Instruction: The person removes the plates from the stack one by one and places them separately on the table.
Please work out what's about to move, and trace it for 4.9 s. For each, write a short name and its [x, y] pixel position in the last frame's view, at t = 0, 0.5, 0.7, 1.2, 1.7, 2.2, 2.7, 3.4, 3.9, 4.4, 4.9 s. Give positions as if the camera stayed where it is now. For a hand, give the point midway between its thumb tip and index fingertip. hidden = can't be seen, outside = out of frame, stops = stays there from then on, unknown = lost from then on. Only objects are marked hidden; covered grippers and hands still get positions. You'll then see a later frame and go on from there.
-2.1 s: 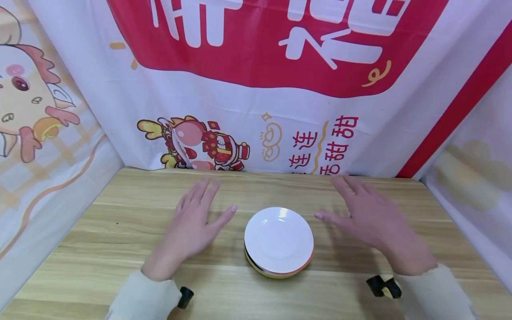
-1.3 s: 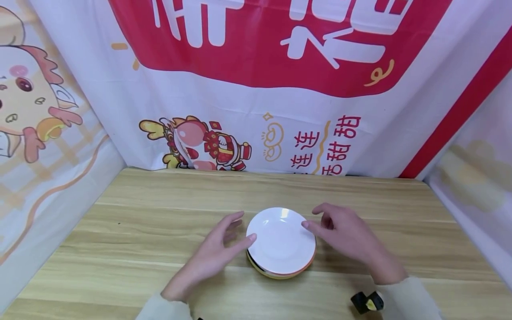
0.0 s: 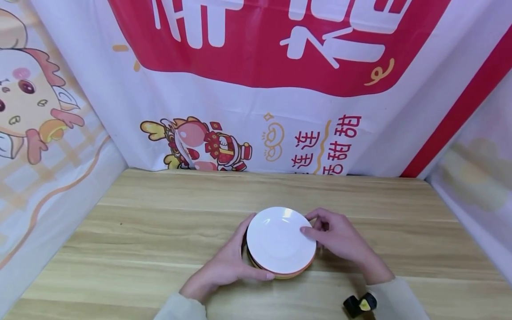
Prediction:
white plate: [282, 240] [282, 239] [281, 239] [283, 237] [282, 237] [284, 237] [286, 235] [290, 232] stops
right hand: [298, 224] [297, 224] [297, 224] [298, 224] [303, 225] [302, 228] [302, 224] [306, 217] [310, 219] stops

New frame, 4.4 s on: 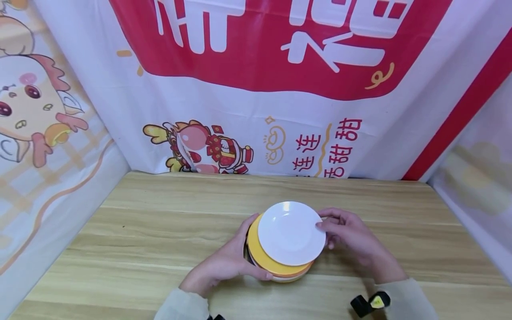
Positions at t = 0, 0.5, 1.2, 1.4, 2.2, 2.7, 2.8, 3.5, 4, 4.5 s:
white plate: [292, 234] [293, 235] [295, 233] [295, 233] [295, 232] [298, 230] [298, 229] [303, 224] [318, 211] [331, 203]
right hand: [312, 219] [313, 218] [315, 217] [314, 217] [315, 216] [318, 215] [318, 214] [323, 213] [337, 205] [353, 203]

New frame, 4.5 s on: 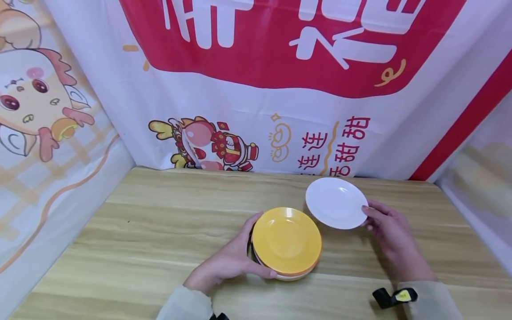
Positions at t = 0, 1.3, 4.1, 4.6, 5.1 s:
white plate: [337, 203] [396, 206] hidden hidden [419, 203]
right hand: [359, 203] [417, 214] unknown

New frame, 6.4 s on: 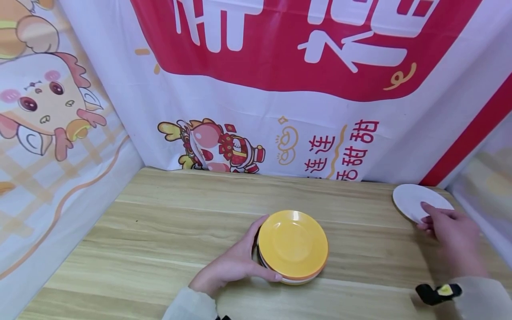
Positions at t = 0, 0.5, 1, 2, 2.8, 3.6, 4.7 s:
right hand: [418, 207] [361, 211] [324, 227] [317, 238] [317, 238] [318, 240] [323, 235]

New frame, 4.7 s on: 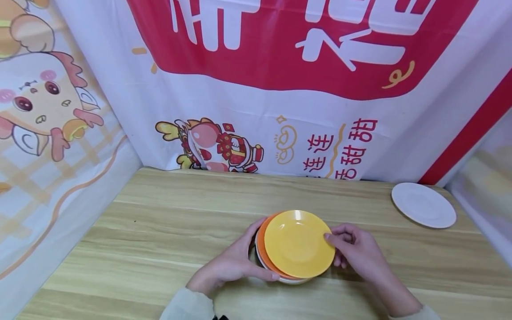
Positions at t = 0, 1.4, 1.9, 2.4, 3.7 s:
yellow plate: [299, 244] [303, 241] [305, 240] [307, 239] [321, 230]
right hand: [321, 234] [323, 231] [326, 230] [327, 228] [340, 222]

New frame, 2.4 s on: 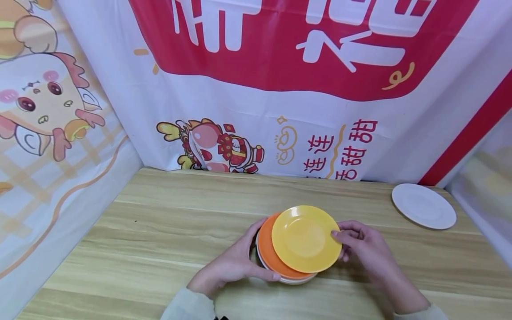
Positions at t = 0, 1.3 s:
yellow plate: [307, 239] [322, 230]
right hand: [327, 229] [341, 222]

